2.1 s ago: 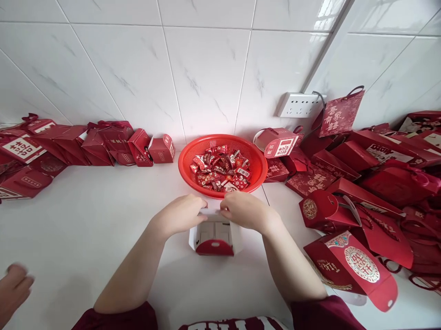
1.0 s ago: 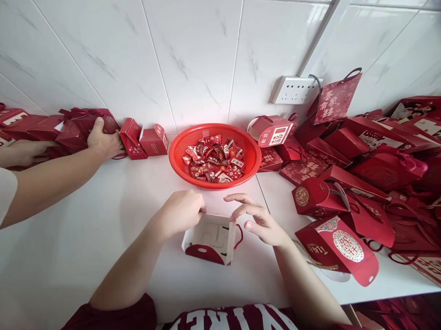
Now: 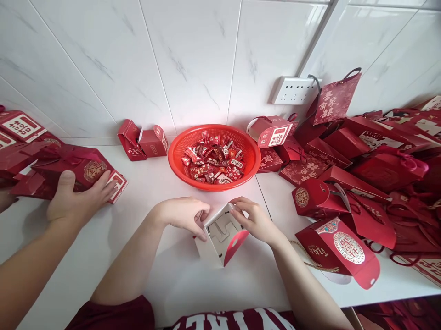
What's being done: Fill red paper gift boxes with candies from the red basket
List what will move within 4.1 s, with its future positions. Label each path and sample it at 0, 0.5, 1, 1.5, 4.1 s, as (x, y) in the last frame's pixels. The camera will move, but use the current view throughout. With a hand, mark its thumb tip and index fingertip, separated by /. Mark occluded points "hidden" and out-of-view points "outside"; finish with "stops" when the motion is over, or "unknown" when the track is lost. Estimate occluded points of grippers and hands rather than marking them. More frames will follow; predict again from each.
red gift box with red ribbon handle: (223, 235) (206, 234) (205, 227) (210, 225) (216, 228)
left hand: (207, 238)/(200, 223) (198, 206)/(192, 204) (154, 209)/(133, 206) (179, 209)/(178, 204) unknown
right hand: (232, 211)/(242, 222) (229, 253)/(224, 250) (221, 237)/(224, 237) (235, 164)/(233, 167) (201, 168)/(200, 164)

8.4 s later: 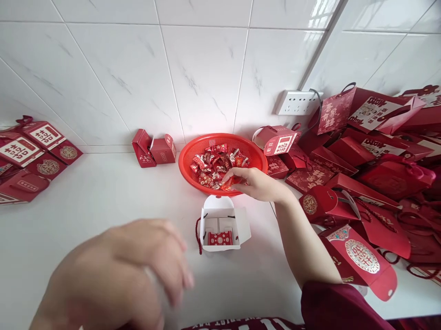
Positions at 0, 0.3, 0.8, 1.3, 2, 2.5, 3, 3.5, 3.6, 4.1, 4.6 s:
small orange-red wrapped candy: (227, 184) (228, 191) (223, 191) (228, 192) (208, 234) stops
right hand: (235, 185)/(225, 184) (235, 196)/(225, 188) (230, 197)/(229, 189) (225, 201)/(227, 193) (232, 202)/(223, 206) (248, 174)/(244, 178) (220, 189)/(220, 191) (220, 188)/(222, 185) (223, 195)/(223, 192) (217, 189)/(217, 195) (225, 187)/(215, 179)

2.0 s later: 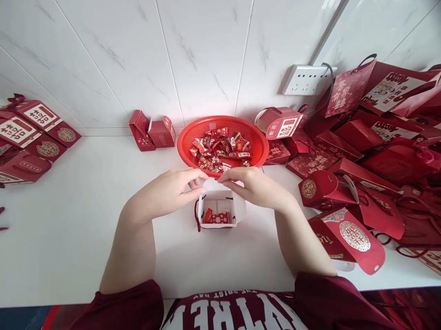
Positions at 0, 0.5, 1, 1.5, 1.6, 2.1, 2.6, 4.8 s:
left hand: (206, 188)/(210, 185) (207, 188)/(216, 184) (203, 175)/(208, 169) (200, 170)/(208, 169) stops
right hand: (227, 183)/(219, 187) (245, 156)/(242, 160) (217, 172)/(217, 174) (218, 171)/(220, 169) (220, 178)/(221, 176) (214, 171)/(214, 178) (222, 169)/(212, 161) (242, 180)/(233, 173)

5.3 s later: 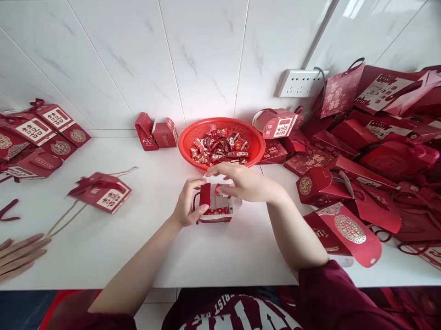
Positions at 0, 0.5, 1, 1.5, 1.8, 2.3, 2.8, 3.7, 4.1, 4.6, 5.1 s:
red gift box with red ribbon handle: (215, 203) (221, 200) (220, 206) (221, 205) (221, 204) (188, 195) (148, 111) (156, 118) stops
red gift box with gold rope handle: (342, 234) (342, 234) (342, 234) (342, 234) (342, 234) (342, 234) (342, 234) (342, 234) (342, 234) (333, 222) (234, 208)
left hand: (208, 203)/(205, 181) (211, 206)/(213, 181) (212, 213)/(220, 192) (214, 209)/(211, 180) (220, 227)/(223, 197) (183, 208)/(183, 187) (155, 103)/(149, 97) (164, 113)/(153, 99) (208, 183)/(214, 171) (224, 211)/(234, 199) (204, 188)/(207, 177)
right hand: (223, 184)/(208, 178) (248, 197)/(241, 178) (229, 234)/(225, 191) (230, 203)/(232, 180) (230, 205)/(226, 188) (230, 212)/(223, 195) (231, 205)/(224, 193) (229, 203)/(221, 192) (260, 181)/(257, 171) (332, 222)/(352, 211) (237, 226)/(222, 213)

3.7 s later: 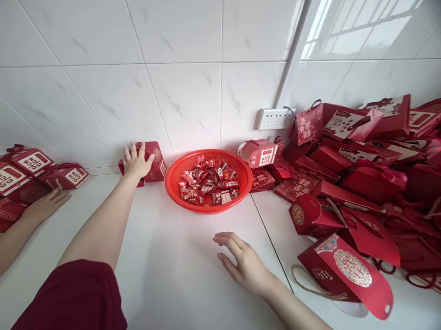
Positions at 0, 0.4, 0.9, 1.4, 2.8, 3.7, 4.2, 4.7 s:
red gift box with gold rope handle: (343, 271) (343, 271) (340, 264) (229, 264) (228, 254) (215, 251) (216, 256) (215, 244)
left hand: (155, 154)/(144, 142) (200, 229)/(206, 217) (221, 259)/(230, 242) (196, 236)/(200, 220) (210, 276)/(213, 272) (204, 273)/(202, 228) (207, 281)/(211, 231) (201, 255)/(198, 218)
right hand: (225, 253)/(215, 241) (254, 223)/(250, 212) (339, 267)/(357, 249) (234, 293)/(216, 277) (240, 241)/(247, 261) (230, 273)/(229, 221) (227, 275)/(222, 245) (228, 259)/(234, 249)

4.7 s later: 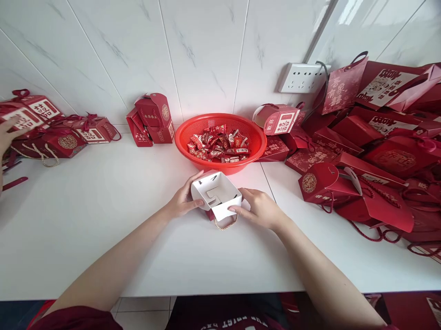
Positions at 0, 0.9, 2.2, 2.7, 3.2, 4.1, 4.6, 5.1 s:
dark red candy packet with gold lettering: hidden hidden (230, 148) (219, 180) (218, 211) stops
left hand: (204, 202)/(203, 172) (195, 188)/(205, 181) (197, 190)/(209, 186) (199, 190)/(210, 187) (201, 192)/(210, 187) (200, 192)/(210, 187) (198, 193)/(209, 191) (200, 193)/(210, 192)
right hand: (231, 207)/(236, 201) (220, 149)/(222, 147) (226, 154)/(222, 147) (218, 179)/(206, 171) (233, 154)/(228, 154) (230, 155)/(232, 161) (223, 157)/(214, 155) (211, 163)/(211, 164)

